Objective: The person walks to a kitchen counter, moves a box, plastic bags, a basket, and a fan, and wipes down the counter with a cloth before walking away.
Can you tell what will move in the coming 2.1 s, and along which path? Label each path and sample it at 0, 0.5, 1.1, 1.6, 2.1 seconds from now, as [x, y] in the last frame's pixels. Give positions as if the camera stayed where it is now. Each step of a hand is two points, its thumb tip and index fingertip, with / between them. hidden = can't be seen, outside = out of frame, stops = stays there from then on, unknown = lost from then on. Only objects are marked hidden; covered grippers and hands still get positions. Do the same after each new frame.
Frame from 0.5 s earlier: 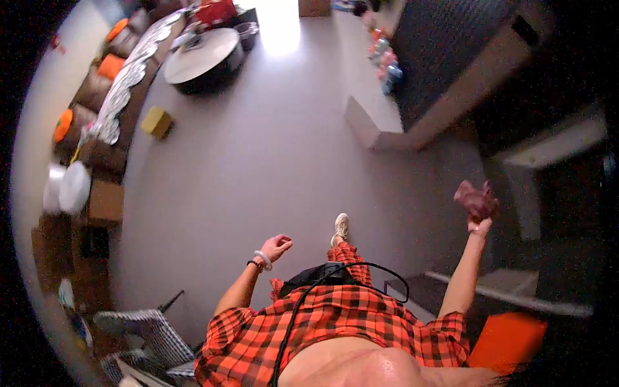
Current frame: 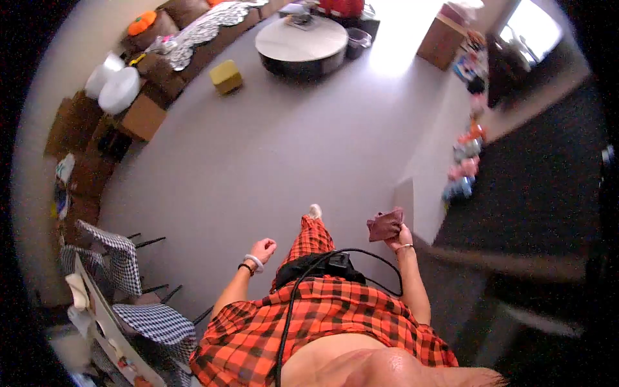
maroon cleaning cloth: [385, 224] [415, 158] [423, 36] [444, 30] outside
left hand: [275, 245]/[275, 244] [307, 104]/[306, 109] [343, 77]/[345, 78] [380, 5]/[380, 6] [388, 6]/[388, 8]
right hand: [400, 220]/[391, 215] [428, 147]/[414, 146] [427, 33]/[424, 37] [445, 27]/[443, 30] outside

